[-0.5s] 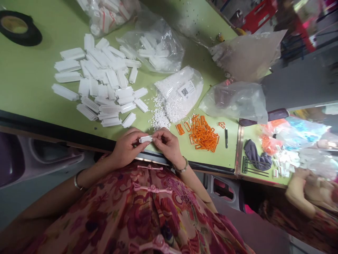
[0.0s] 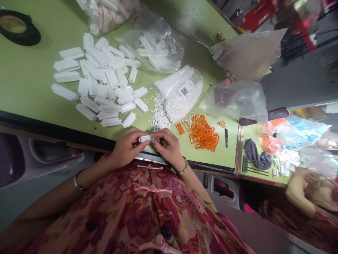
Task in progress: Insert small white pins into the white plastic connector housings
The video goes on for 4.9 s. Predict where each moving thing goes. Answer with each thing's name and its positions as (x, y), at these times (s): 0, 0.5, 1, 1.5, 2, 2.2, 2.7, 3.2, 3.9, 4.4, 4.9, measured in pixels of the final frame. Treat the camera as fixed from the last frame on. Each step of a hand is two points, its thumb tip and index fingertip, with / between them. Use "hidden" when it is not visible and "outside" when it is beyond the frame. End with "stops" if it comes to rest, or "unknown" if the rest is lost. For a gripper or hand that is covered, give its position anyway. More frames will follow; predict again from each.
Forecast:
white plastic connector housing: (145, 138) (148, 138) (147, 139) (149, 142) (147, 134) (148, 136) (147, 139) (147, 143) (140, 138) (143, 140) (151, 142)
left hand: (147, 141)/(147, 138) (148, 142)/(149, 137) (148, 142)/(149, 138) (149, 145)/(151, 141) (148, 138)/(146, 135) (149, 140)/(148, 136) (148, 142)/(148, 138) (148, 145)/(150, 142) (142, 143)/(140, 138) (146, 143)/(144, 141) (152, 145)/(153, 141)
right hand: (151, 140)/(151, 139) (152, 141)/(152, 143) (151, 139)/(153, 141) (151, 142)/(153, 138) (164, 139)/(161, 138) (161, 138)/(160, 140) (153, 139)/(151, 142) (151, 141)/(150, 143) (149, 132)/(148, 134) (147, 139)/(147, 142) (151, 142)/(150, 138)

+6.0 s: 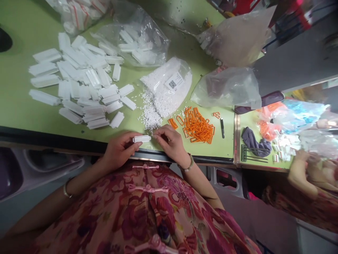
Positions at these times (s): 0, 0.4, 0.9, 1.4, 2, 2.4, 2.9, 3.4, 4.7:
right hand: (153, 135)/(151, 138) (144, 140)/(144, 144) (143, 144)/(145, 145) (143, 144)/(144, 146) (160, 134)/(159, 133) (151, 138)/(152, 139) (142, 141)/(143, 144) (143, 143)/(143, 142) (144, 139)/(143, 140)

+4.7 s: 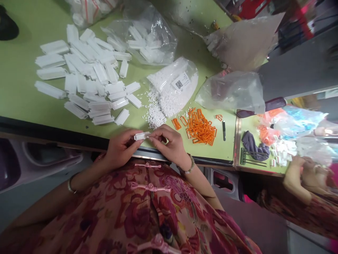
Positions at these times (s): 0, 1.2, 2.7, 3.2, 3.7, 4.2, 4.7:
white plastic connector housing: (142, 136) (143, 144) (140, 136) (139, 135) (141, 138) (138, 139) (141, 143)
left hand: (140, 140)/(141, 135) (143, 146)/(145, 144) (140, 140)/(140, 134) (138, 139)/(137, 134) (140, 141)/(140, 137) (140, 143)/(139, 140) (139, 144)/(142, 144)
right hand: (149, 137)/(148, 138) (145, 142)/(146, 146) (153, 132)/(155, 135) (151, 133)/(153, 135) (147, 136)/(148, 138) (137, 139)/(138, 140) (137, 142)/(141, 142)

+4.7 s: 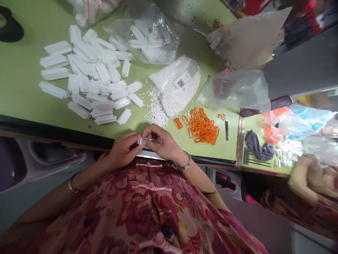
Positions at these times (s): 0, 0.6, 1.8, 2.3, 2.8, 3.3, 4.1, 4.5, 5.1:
white plastic connector housing: (143, 142) (140, 133) (142, 135) (140, 137) (140, 139) (143, 140) (140, 132) (139, 135) (142, 141)
left hand: (141, 143)/(144, 144) (141, 137)/(140, 131) (142, 140)/(143, 134) (141, 140)/(143, 138) (142, 141)/(143, 141) (143, 142)/(143, 142) (140, 136)/(139, 131) (141, 139)/(141, 135) (143, 143)/(144, 142)
right hand: (139, 141)/(143, 141) (157, 130)/(155, 131) (151, 135)/(150, 136) (142, 137)/(143, 139) (142, 139)/(141, 141) (143, 138)/(143, 141) (156, 130)/(155, 133) (142, 136)/(143, 138) (142, 140)/(144, 139)

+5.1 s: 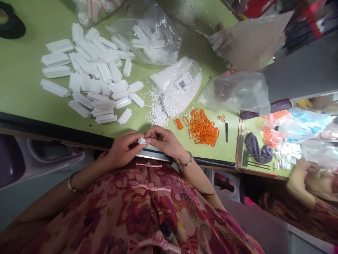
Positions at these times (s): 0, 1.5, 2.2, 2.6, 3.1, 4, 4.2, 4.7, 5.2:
white plastic connector housing: (143, 141) (145, 138) (145, 140) (144, 137) (141, 134) stops
left hand: (144, 143)/(144, 142) (145, 141)/(146, 138) (143, 142)/(146, 139) (142, 140)/(144, 136) (139, 139)/(141, 134) (142, 139)/(142, 135) (142, 139)/(143, 136) (139, 138)/(140, 133) (140, 138)/(141, 133)
right hand: (142, 140)/(144, 139) (153, 138)/(153, 141) (148, 139)/(150, 140) (153, 134)/(151, 134) (150, 131)/(151, 133) (147, 135)/(148, 138) (147, 136)/(148, 138) (153, 128)/(150, 127) (152, 130)/(152, 132)

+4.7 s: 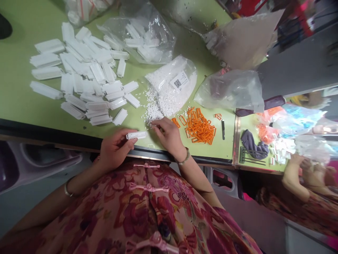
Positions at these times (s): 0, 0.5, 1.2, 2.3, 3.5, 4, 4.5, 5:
white plastic connector housing: (136, 135) (138, 135) (136, 136) (129, 130) (137, 136) (137, 137) (133, 131) (136, 134)
left hand: (136, 139)/(137, 134) (136, 139)/(137, 134) (135, 140)/(137, 135) (128, 135)/(129, 128) (136, 140)/(138, 135) (134, 140)/(136, 135) (132, 136)/(132, 130) (134, 138)/(136, 133)
right hand: (149, 128)/(147, 128) (148, 130)/(148, 133) (145, 141)/(138, 137) (157, 132)/(157, 130) (144, 136)/(143, 137) (146, 137)/(145, 132) (148, 125)/(148, 129) (142, 133)/(144, 134)

